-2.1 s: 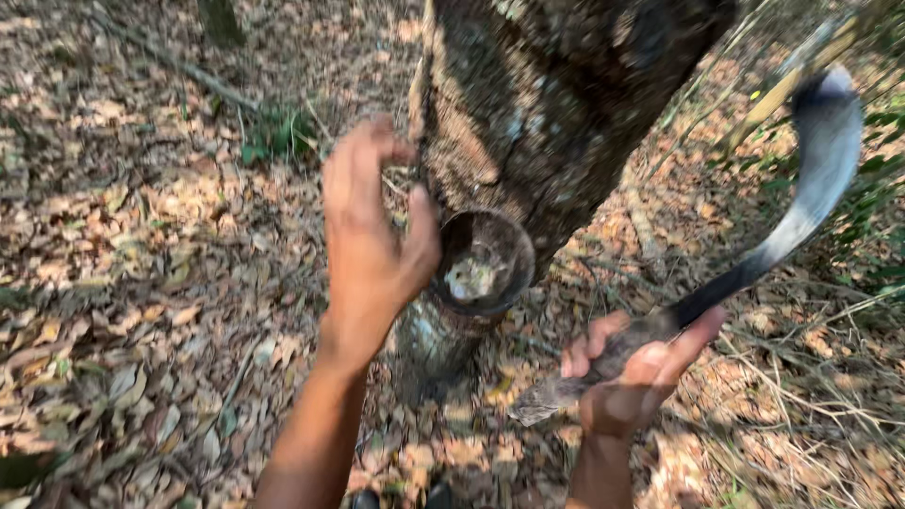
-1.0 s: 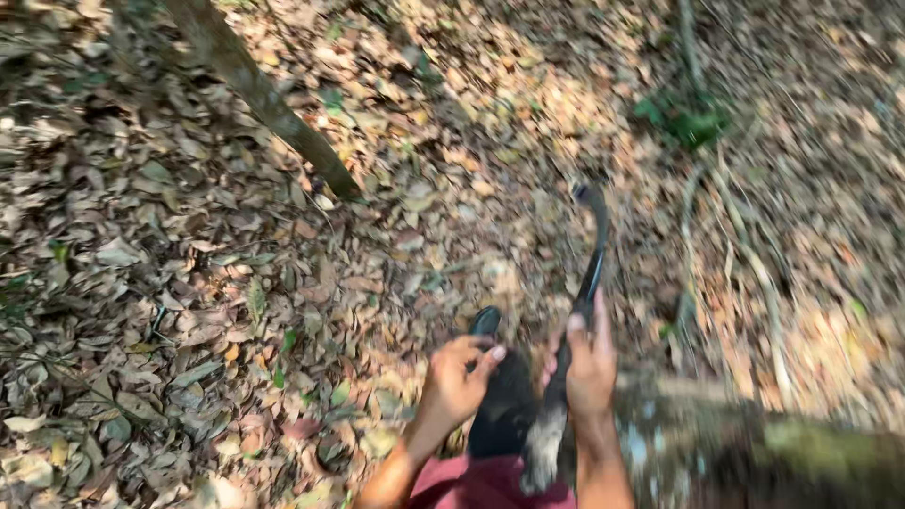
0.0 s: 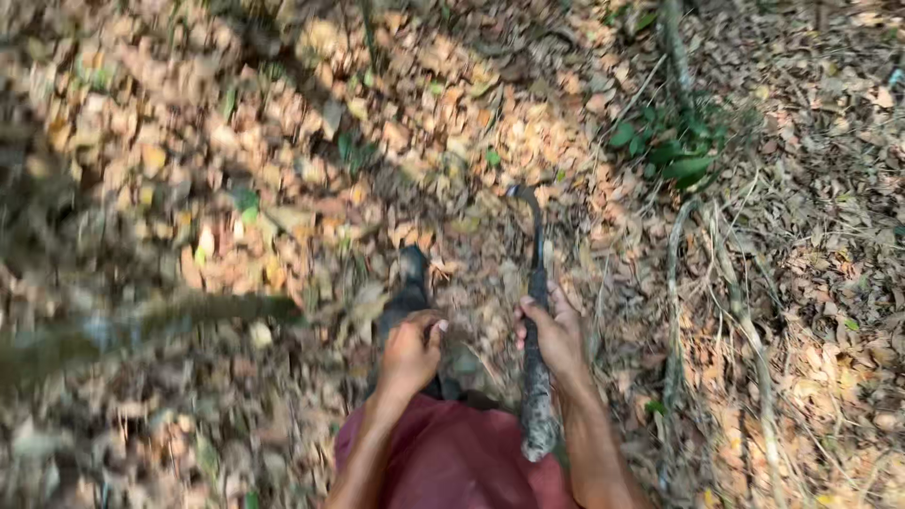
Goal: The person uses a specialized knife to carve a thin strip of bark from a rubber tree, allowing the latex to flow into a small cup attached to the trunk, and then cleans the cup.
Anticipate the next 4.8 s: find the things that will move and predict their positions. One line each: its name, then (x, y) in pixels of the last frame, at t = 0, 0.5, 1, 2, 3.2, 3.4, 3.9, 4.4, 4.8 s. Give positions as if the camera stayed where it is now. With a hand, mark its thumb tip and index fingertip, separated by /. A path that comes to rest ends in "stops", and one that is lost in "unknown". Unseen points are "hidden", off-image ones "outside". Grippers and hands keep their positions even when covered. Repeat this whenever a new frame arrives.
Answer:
curved rubber tapping knife: (537, 300) (585, 76) outside outside outside outside outside outside outside
left hand: (441, 318)/(439, 309) (488, 91)/(482, 109) outside outside outside outside outside outside outside
right hand: (531, 296)/(539, 272) (571, 77)/(578, 71) outside outside outside outside outside outside outside

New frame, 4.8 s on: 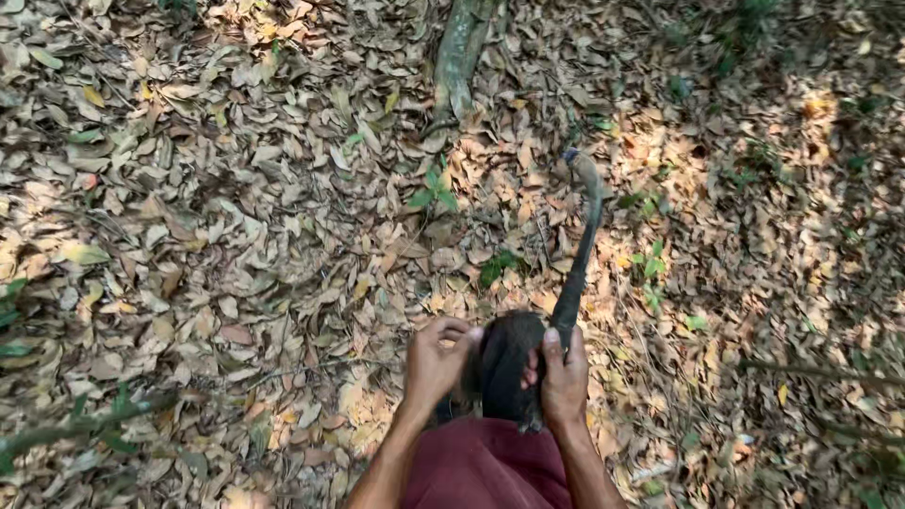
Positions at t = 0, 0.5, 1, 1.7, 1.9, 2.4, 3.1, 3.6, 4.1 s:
curved rubber tapping knife: (570, 294) outside outside outside outside outside outside outside outside
left hand: (474, 335)/(467, 331) (490, 31)/(488, 36) outside outside outside outside outside outside outside
right hand: (548, 329)/(546, 334) (542, 14)/(535, 31) outside outside outside outside outside outside outside

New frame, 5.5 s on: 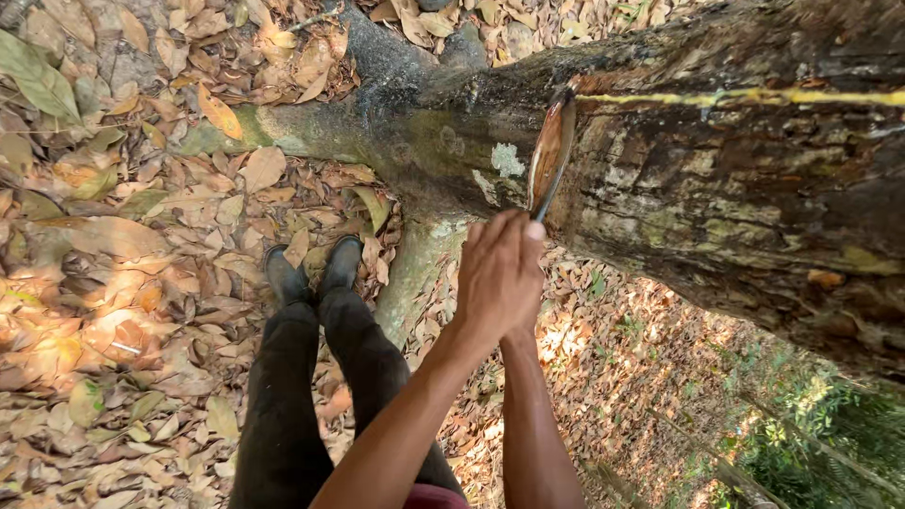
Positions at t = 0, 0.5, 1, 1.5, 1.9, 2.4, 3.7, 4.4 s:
curved rubber tapping knife: (540, 212) (539, 227) (541, 236) (564, 258) (541, 220) (550, 211) stops
left hand: (538, 232)/(529, 222) (528, 248)/(533, 256) (548, 261)/(542, 257) (573, 284)/(572, 280) (556, 258)/(558, 256) (563, 260)/(565, 252) (547, 253)/(546, 237) (544, 252)/(543, 241)
right hand: (511, 254)/(497, 254) (502, 272)/(483, 272) (531, 253)/(512, 258) (551, 267)/(523, 256) (528, 241)/(508, 242) (557, 235)/(544, 243) (528, 237)/(518, 239) (532, 235)/(523, 240)

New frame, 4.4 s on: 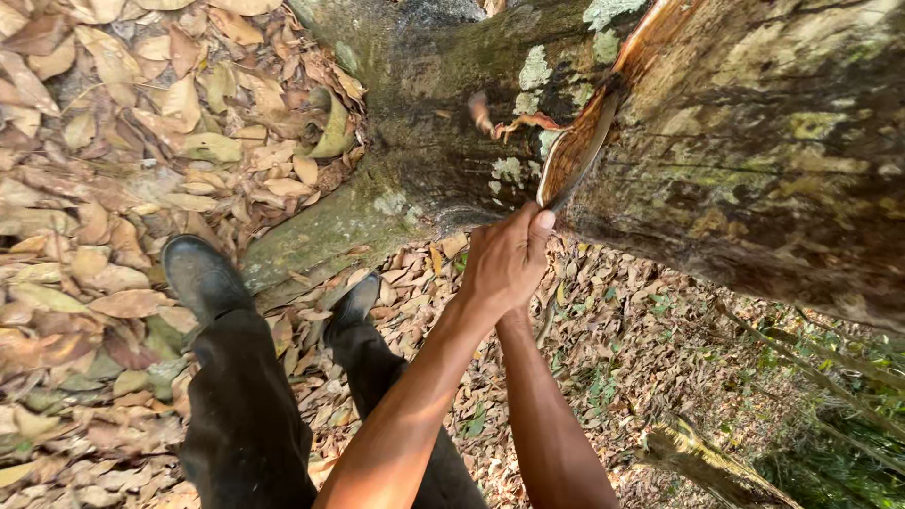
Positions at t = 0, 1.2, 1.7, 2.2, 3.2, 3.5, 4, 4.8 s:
curved rubber tapping knife: (553, 205) (523, 266) (520, 254) (512, 287) (544, 228) (545, 256) (568, 262) (577, 233)
left hand: (544, 220)/(538, 221) (511, 292)/(500, 300) (507, 285)/(500, 292) (507, 300)/(505, 315) (538, 264)/(532, 268) (549, 279)/(549, 284) (565, 290)/(564, 286) (579, 278)/(582, 281)
right hand: (503, 243)/(487, 247) (451, 317)/(447, 308) (456, 310)/(449, 303) (451, 297)/(437, 306) (492, 292)/(477, 293) (527, 294)/(508, 297) (538, 296)/(516, 306) (564, 270)/(546, 276)

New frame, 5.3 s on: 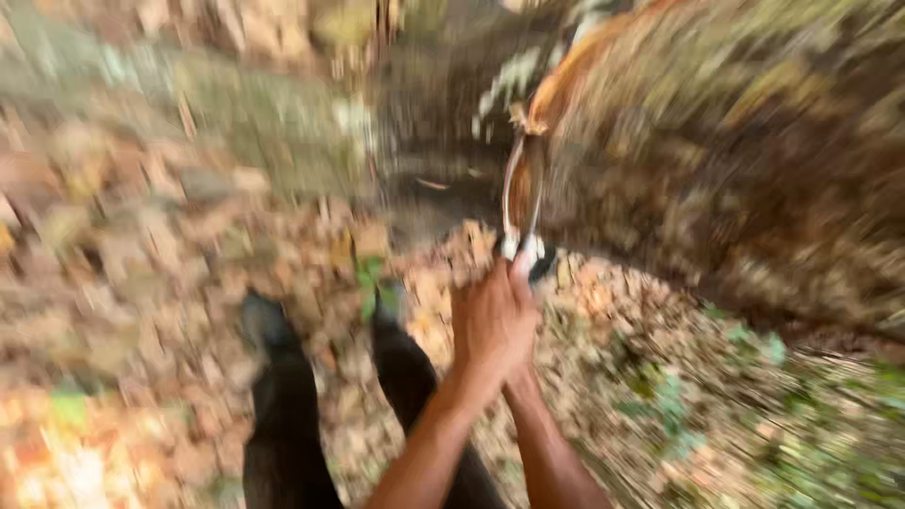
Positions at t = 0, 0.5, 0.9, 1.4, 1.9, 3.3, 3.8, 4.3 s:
curved rubber tapping knife: (526, 240) (521, 251) (491, 310) (512, 295) (531, 258) (532, 249) (520, 259) (530, 265)
left hand: (522, 261)/(522, 263) (525, 268)/(523, 264) (498, 317)/(490, 301) (513, 309)/(508, 296) (519, 289)/(521, 279) (523, 265)/(529, 268) (518, 284)/(518, 284) (526, 292)/(525, 292)
right hand: (492, 284)/(473, 287) (494, 282)/(476, 285) (483, 316)/(465, 315) (499, 303)/(475, 298) (487, 286)/(475, 275) (501, 270)/(498, 264) (490, 295)/(484, 290) (500, 296)/(497, 290)

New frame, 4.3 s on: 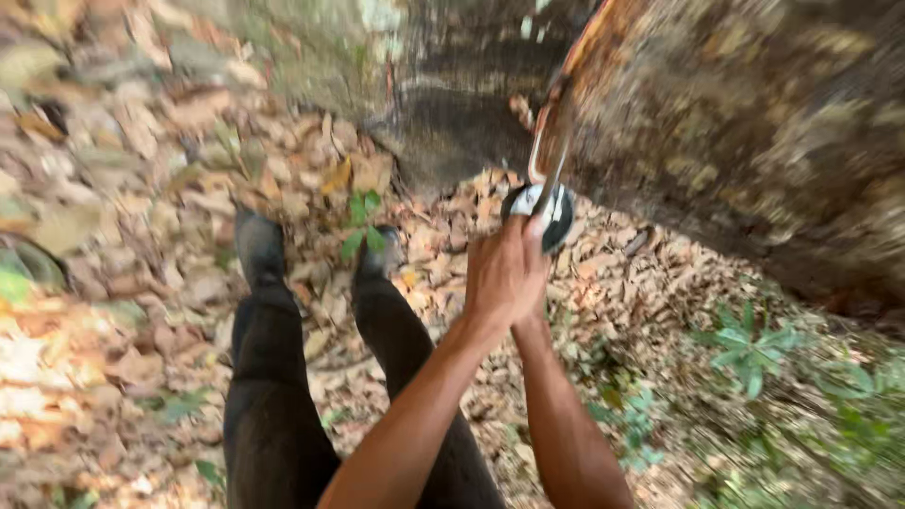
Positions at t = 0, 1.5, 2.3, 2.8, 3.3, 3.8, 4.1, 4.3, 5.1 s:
curved rubber tapping knife: (542, 204) (539, 225) (577, 196) (573, 186) (588, 193) (583, 190) (607, 195) (611, 173) (605, 154)
left hand: (533, 227)/(531, 229) (549, 270)/(545, 258) (565, 255)/(572, 256) (581, 243)/(585, 237) (597, 233)/(605, 224) (594, 237)/(601, 228) (616, 223)/(624, 215) (623, 206)/(634, 194) (626, 197)/(627, 182)
right hand: (497, 235)/(495, 229) (520, 275)/(520, 263) (539, 249)/(536, 250) (576, 217)/(562, 224) (587, 219)/(576, 238) (589, 204)/(579, 213) (610, 207)/(599, 217) (615, 193)/(611, 201) (610, 164)/(612, 175)

